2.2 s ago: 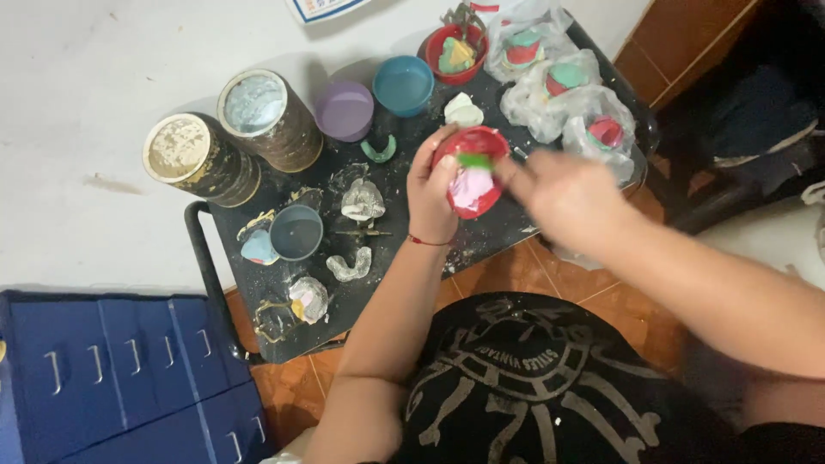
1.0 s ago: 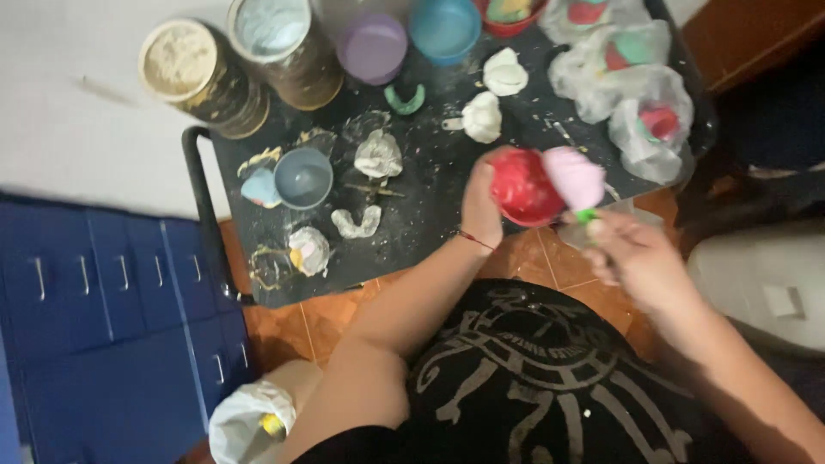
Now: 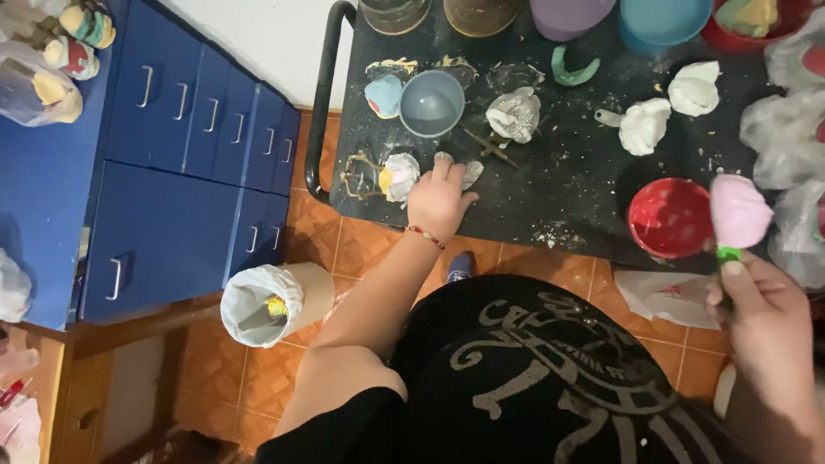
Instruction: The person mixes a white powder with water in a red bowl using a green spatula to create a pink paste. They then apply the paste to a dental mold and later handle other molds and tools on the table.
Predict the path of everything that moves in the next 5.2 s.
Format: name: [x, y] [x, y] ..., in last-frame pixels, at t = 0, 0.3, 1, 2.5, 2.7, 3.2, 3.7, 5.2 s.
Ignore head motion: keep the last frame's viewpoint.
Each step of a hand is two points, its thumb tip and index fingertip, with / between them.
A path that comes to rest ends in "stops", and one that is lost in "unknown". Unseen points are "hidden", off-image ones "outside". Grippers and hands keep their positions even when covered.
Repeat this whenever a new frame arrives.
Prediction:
green spatula: [730, 253] [707, 245] [779, 240] [781, 212] [762, 206] [732, 205] [728, 205] [722, 196]
metal dental impression tray: [460, 171] [502, 178] [722, 223] [722, 210] [726, 215] [719, 224] [715, 241] [691, 179]
left hand: [473, 197]/[460, 170] [492, 196]/[487, 183] [701, 277]/[687, 148] [703, 264]/[721, 153] [699, 273]/[724, 159] [684, 268]/[729, 150] [676, 287]/[744, 187] [656, 220]/[685, 124]
right hand: [727, 261]/[706, 249] [690, 255]/[690, 270] [728, 233]/[740, 237] [781, 261]/outside [800, 250]/[824, 202] [821, 251]/[817, 196] outside/[816, 191] [786, 256]/[775, 211]

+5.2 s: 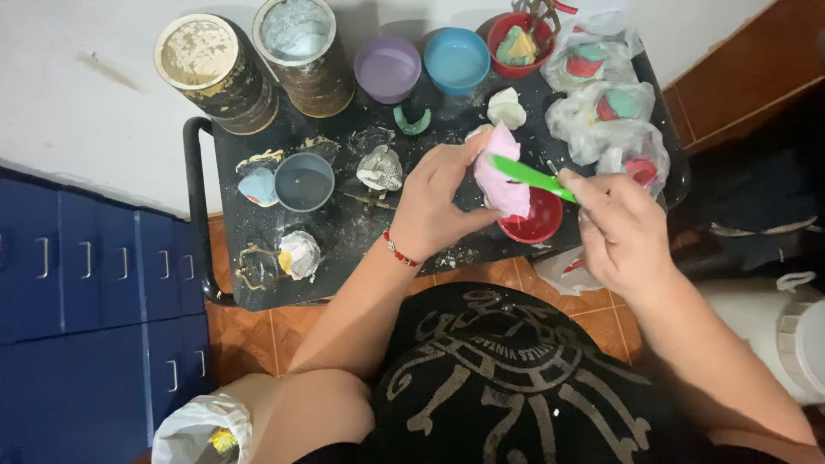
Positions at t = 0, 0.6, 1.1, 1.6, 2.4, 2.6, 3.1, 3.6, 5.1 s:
green spatula: [535, 178] [565, 191] [562, 186] [554, 174] [580, 189] [564, 200] [578, 185] [531, 186] hidden
metal dental impression tray: [499, 174] [482, 160] [487, 172] [516, 215] [510, 192] [510, 174] [480, 165] [484, 163] [542, 235]
left hand: [506, 211]/[486, 136] [499, 199]/[472, 124] [507, 220]/[484, 131] [518, 270]/[519, 160] [519, 242]/[503, 144] [523, 223]/[497, 134] [502, 212]/[471, 124] [508, 205]/[475, 123] [549, 289]/[559, 180]
right hand: [593, 206]/[569, 177] [582, 192]/[619, 223] [594, 215]/[584, 191] [569, 208]/[572, 173] [571, 238]/[591, 197] [563, 239]/[574, 200] [598, 223]/[601, 191] [548, 236]/[553, 199] [548, 315]/[640, 161]

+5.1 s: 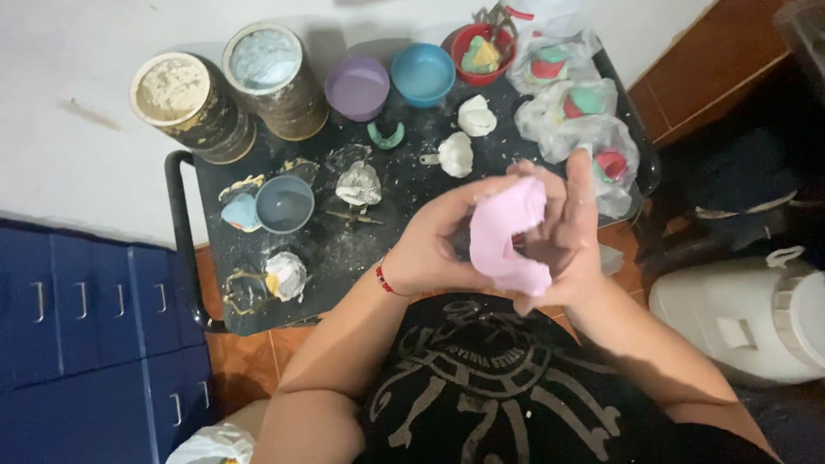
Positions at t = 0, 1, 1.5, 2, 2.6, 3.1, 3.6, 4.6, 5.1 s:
metal dental impression tray: [507, 236] [578, 213] [652, 187] [605, 203] [621, 201] [629, 201] [652, 201] [703, 222] [700, 222]
left hand: [516, 287]/[514, 183] [550, 274]/[544, 146] [484, 246]/[474, 240] [488, 228]/[483, 245] [481, 247]/[480, 250] [481, 233]/[482, 229] [489, 243]/[496, 223] [492, 57]/[494, 46] [512, 20]/[503, 2]
right hand: [523, 314]/[590, 158] [647, 243]/[660, 144] [686, 233]/[692, 142] [638, 244]/[651, 157] [648, 244]/[664, 155] [662, 245]/[671, 153] [693, 244]/[687, 152] [757, 260]/[727, 175] [756, 262]/[722, 179]

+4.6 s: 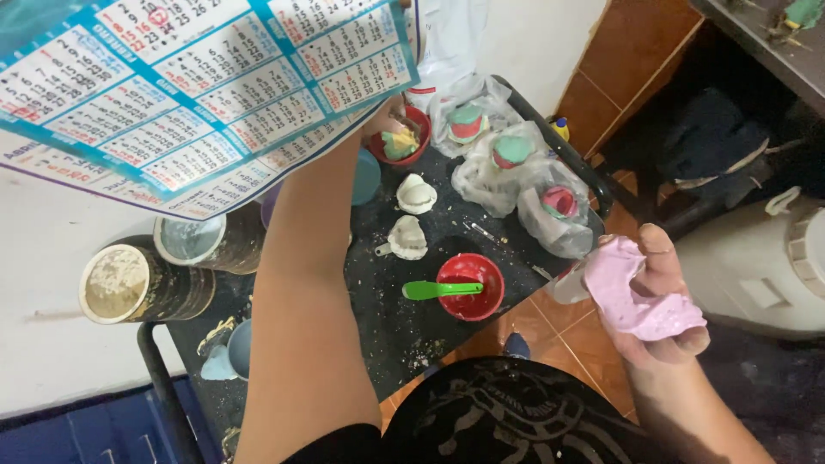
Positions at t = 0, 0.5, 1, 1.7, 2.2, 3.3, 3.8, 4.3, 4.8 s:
metal dental impression tray: [635, 293] [635, 288] [639, 287] [636, 281] [446, 283] [382, 333] [394, 330] [389, 332] [412, 344]
metal articulator with yellow and green dental model: [400, 134] [401, 122] [398, 114] [389, 111] [361, 275] [300, 386] [306, 389] [332, 365] [357, 355]
left hand: [408, 127]/[405, 119] [409, 99]/[397, 81] [410, 99]/[395, 78] [398, 90]/[397, 93] [321, 259]/[328, 247] [314, 350]/[311, 316] [325, 355]/[319, 316] [335, 331]/[337, 295] [317, 308]/[344, 271]
right hand: [698, 337]/[646, 230] [698, 337]/[646, 228] [712, 331]/[651, 226] [688, 328]/[655, 228] [462, 336]/[437, 238] [413, 367]/[340, 302] [424, 361]/[352, 300] [431, 385]/[347, 290] [432, 376]/[426, 324]

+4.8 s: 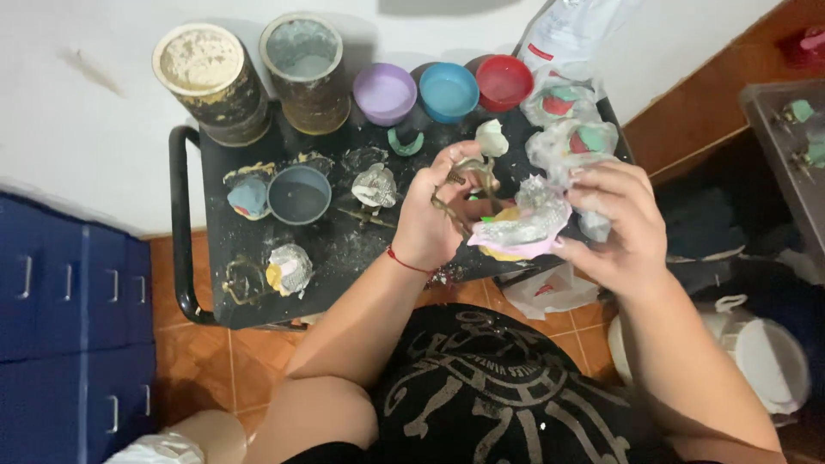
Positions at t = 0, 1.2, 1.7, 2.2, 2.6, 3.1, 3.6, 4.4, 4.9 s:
metal dental impression tray: [526, 220] [513, 247] [512, 246] [515, 214] [488, 185] [493, 184] [500, 167] [537, 162] [562, 193]
metal articulator with yellow and green dental model: [480, 206] [491, 205] [489, 207] [492, 198] [474, 188] [475, 184] [472, 181] [485, 174] [513, 182]
left hand: [444, 160]/[472, 145] [469, 166]/[494, 160] [469, 164]/[495, 169] [456, 150]/[491, 156] [420, 146]/[467, 154] [419, 151]/[457, 147] [422, 147]/[447, 144] [483, 164]/[451, 147] [519, 222]/[502, 148]
right hand: [543, 248]/[568, 196] [560, 241]/[544, 230] [560, 242]/[535, 233] [608, 208]/[588, 177] [551, 273]/[636, 195] [492, 297]/[588, 210] [535, 266]/[624, 176] [502, 276]/[582, 197] [733, 202]/[678, 102]

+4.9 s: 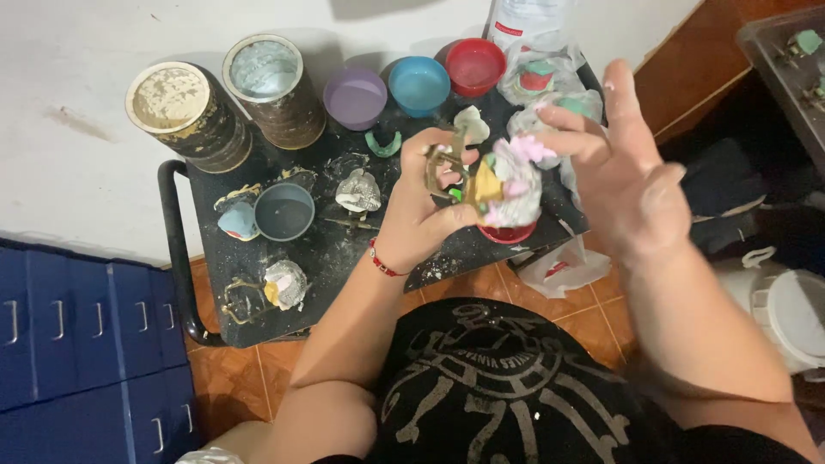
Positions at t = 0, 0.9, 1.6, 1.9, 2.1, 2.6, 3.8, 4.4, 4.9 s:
metal dental impression tray: [516, 182] [480, 257] [483, 244] [479, 250] [475, 259] [455, 254] [483, 252] [487, 230] [488, 257]
metal articulator with yellow and green dental model: [465, 177] [466, 213] [466, 212] [458, 216] [455, 216] [441, 200] [471, 205] [466, 186] [462, 236]
left hand: [474, 217]/[453, 143] [447, 238]/[501, 197] [465, 240]/[506, 192] [438, 242]/[489, 206] [424, 247]/[476, 195] [388, 206]/[415, 160] [450, 201]/[485, 169] [471, 190]/[484, 148] [448, 262]/[489, 233]
right hand: [677, 172]/[615, 72] [610, 213]/[550, 199] [565, 299]/[533, 218] [644, 257]/[575, 156] [639, 254]/[569, 143] [612, 315]/[571, 183] [646, 248]/[568, 141] [532, 315]/[527, 184] [688, 232]/[568, 188]

